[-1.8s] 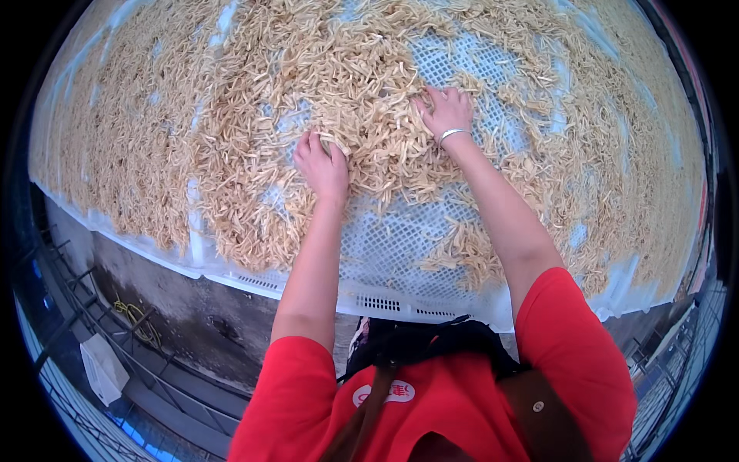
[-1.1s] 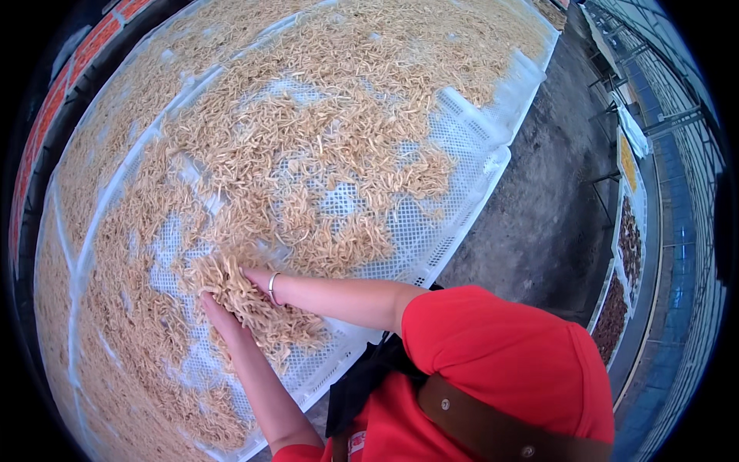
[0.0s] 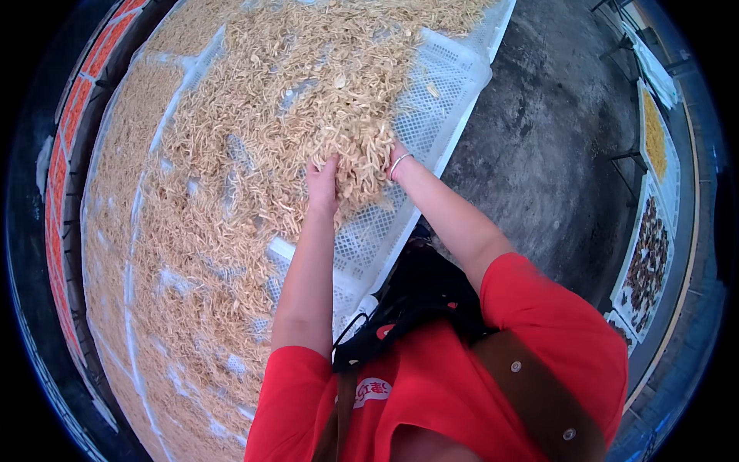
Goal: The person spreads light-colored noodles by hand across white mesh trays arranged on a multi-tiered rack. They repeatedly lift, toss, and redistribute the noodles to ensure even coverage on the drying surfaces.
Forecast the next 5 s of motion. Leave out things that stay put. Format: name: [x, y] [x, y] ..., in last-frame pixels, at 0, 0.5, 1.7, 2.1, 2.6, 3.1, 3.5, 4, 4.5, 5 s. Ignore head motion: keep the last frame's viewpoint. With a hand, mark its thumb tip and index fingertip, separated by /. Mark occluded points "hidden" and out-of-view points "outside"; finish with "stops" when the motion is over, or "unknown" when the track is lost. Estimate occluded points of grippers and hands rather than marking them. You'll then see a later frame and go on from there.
bunch of pale noodles: [358, 159] [366, 128] [328, 147] [328, 147] hidden hidden hidden hidden hidden hidden
left hand: [336, 155]/[327, 148] [368, 195]/[359, 174] [308, 350]/[293, 346] [347, 444]/[343, 440] [287, 443]/[285, 438] outside outside outside outside outside
right hand: [377, 126]/[353, 133] [367, 86]/[368, 67] [333, 230]/[318, 208] [267, 309]/[249, 295] [296, 278]/[288, 267] [259, 390]/[248, 384] [247, 439]/[241, 434] outside outside outside

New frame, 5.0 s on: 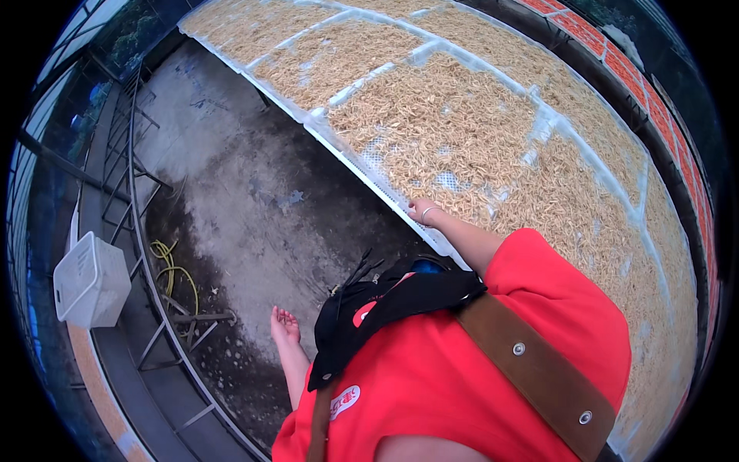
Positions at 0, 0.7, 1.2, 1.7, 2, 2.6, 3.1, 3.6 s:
white mesh liner sheet: [387, 115] [387, 115] [340, 122] [333, 129] [344, 81] [327, 92] [356, 28] [348, 126]
pile of pale noodles: [439, 127] [439, 127] [439, 127] [439, 127] [450, 100] [462, 113] stops
left hand: [272, 308]/[277, 308] [244, 146]/[249, 149] [274, 93]/[274, 108] [268, 93]/[268, 100] [285, 23]/[287, 26] [253, 60]/[254, 63] outside [244, 101]/[244, 105]
right hand: [409, 214]/[410, 207] [346, 169]/[359, 156] [382, 124]/[382, 130] [372, 151]/[377, 152] [428, 90]/[431, 91] [375, 151]/[377, 157] [433, 17]/[434, 23] [332, 187]/[335, 190]

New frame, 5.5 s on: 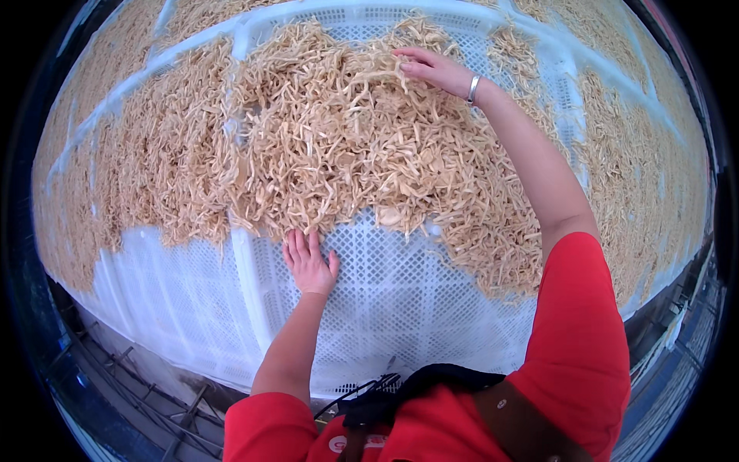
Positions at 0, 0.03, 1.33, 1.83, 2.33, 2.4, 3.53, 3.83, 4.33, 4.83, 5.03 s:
pile of pale noodles: [369, 139] [371, 132] [373, 213] [369, 203] [369, 215] [373, 248] [349, 223] [360, 228] [364, 245] [390, 239] [399, 241]
left hand: [333, 252]/[312, 228] [334, 251]/[313, 228] [328, 246]/[307, 230] [319, 242]/[308, 226] [371, 222]/[365, 202] [360, 263]/[357, 247] [268, 263]/[260, 241] [267, 260]/[258, 238] [259, 253]/[247, 230] [262, 256]/[249, 226] [330, 310]/[326, 281]
right hand: [406, 61]/[410, 42] [406, 45]/[411, 30] [446, 178]/[444, 159] [435, 286]/[445, 256] [360, 269]/[383, 245] [365, 305]/[377, 280] [266, 118]/[276, 83] [301, 148]/[298, 104] [420, 233]/[446, 200] [516, 330]/[530, 311] [537, 246]/[557, 224]

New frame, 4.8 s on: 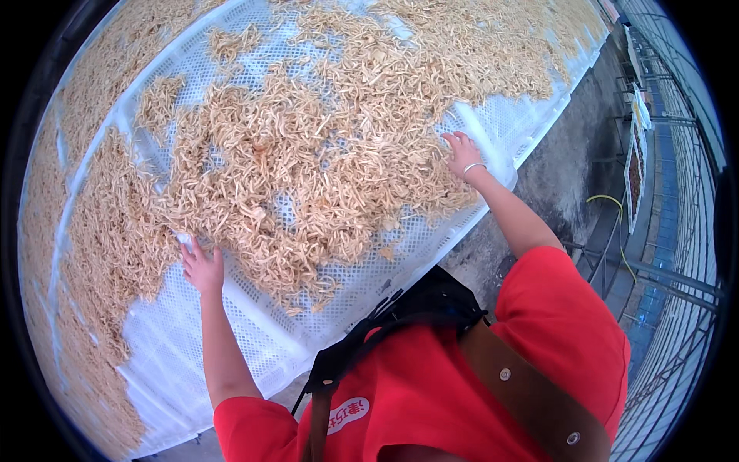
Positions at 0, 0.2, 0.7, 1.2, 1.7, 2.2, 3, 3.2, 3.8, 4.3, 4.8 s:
pile of pale noodles: [300, 179] [307, 177] [304, 193] [316, 168] [305, 195] [305, 195] [305, 195] [305, 195] [316, 153] [296, 134] [296, 134]
bunch of pale noodles: [473, 52] [473, 52] [473, 52] [473, 52] [470, 61] [444, 36] [449, 60] [335, 22] [327, 23] stops
left hand: [214, 255]/[192, 240] [277, 246]/[258, 225] [338, 258]/[318, 245] [437, 148]/[422, 125] [475, 78]/[454, 72] [454, 62]/[432, 62] [430, 60]/[437, 50] [320, 46]/[319, 35] [439, 124]/[419, 113] [454, 88]/[443, 70] [448, 89]/[438, 72]
right hand: [450, 160]/[446, 136] [394, 86]/[394, 61] [417, 154]/[414, 135] [483, 108]/[485, 92] [484, 78]/[483, 71] outside [438, 23]/[426, 43] outside/[362, 2] [368, 16]/[365, 1] outside outside

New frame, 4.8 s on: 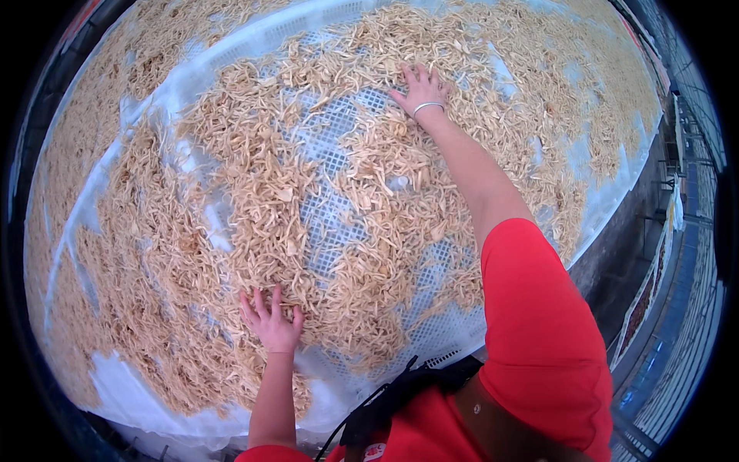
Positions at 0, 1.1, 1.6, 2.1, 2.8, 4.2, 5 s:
left hand: [292, 309]/[278, 288] [341, 350]/[336, 339] [355, 348]/[342, 335] [383, 286]/[352, 282] [536, 171]/[530, 153] [562, 202]/[551, 191] [397, 438]/[398, 434]
right hand: [390, 92]/[406, 64] [453, 281]/[449, 253] [462, 286]/[458, 260] [513, 246]/[510, 226] [547, 113]/[542, 97] [590, 185]/[588, 170] [458, 281]/[454, 253]

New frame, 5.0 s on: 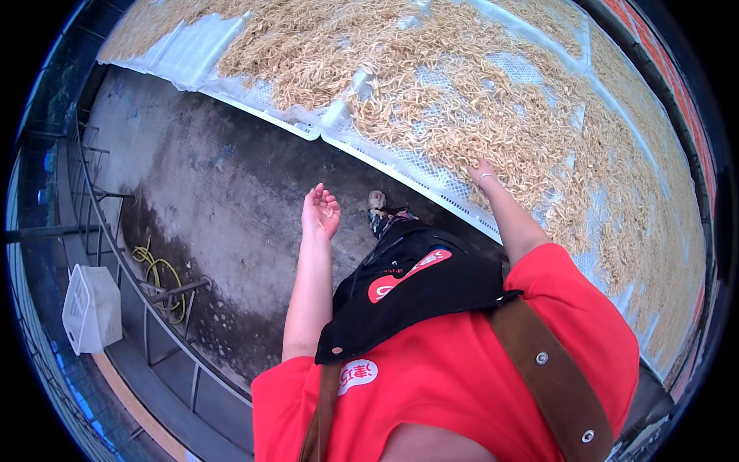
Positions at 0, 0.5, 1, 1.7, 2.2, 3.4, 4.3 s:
pile of pale noodles: [318, 46] [312, 65] [298, 63] [290, 51] [290, 56] [308, 63] [279, 32]
left hand: [313, 189]/[320, 185] [237, 137]/[243, 134] [251, 65]/[250, 57] [233, 73]/[237, 60] [216, 77]/[220, 64] [286, 14]/[290, 15] [218, 77]/[223, 65]
right hand: [465, 167]/[477, 157] [319, 91]/[335, 68] [302, 73]/[316, 61] [294, 50]/[304, 38] [327, 48]/[335, 38] [439, 121]/[453, 122] [353, 81]/[366, 65]

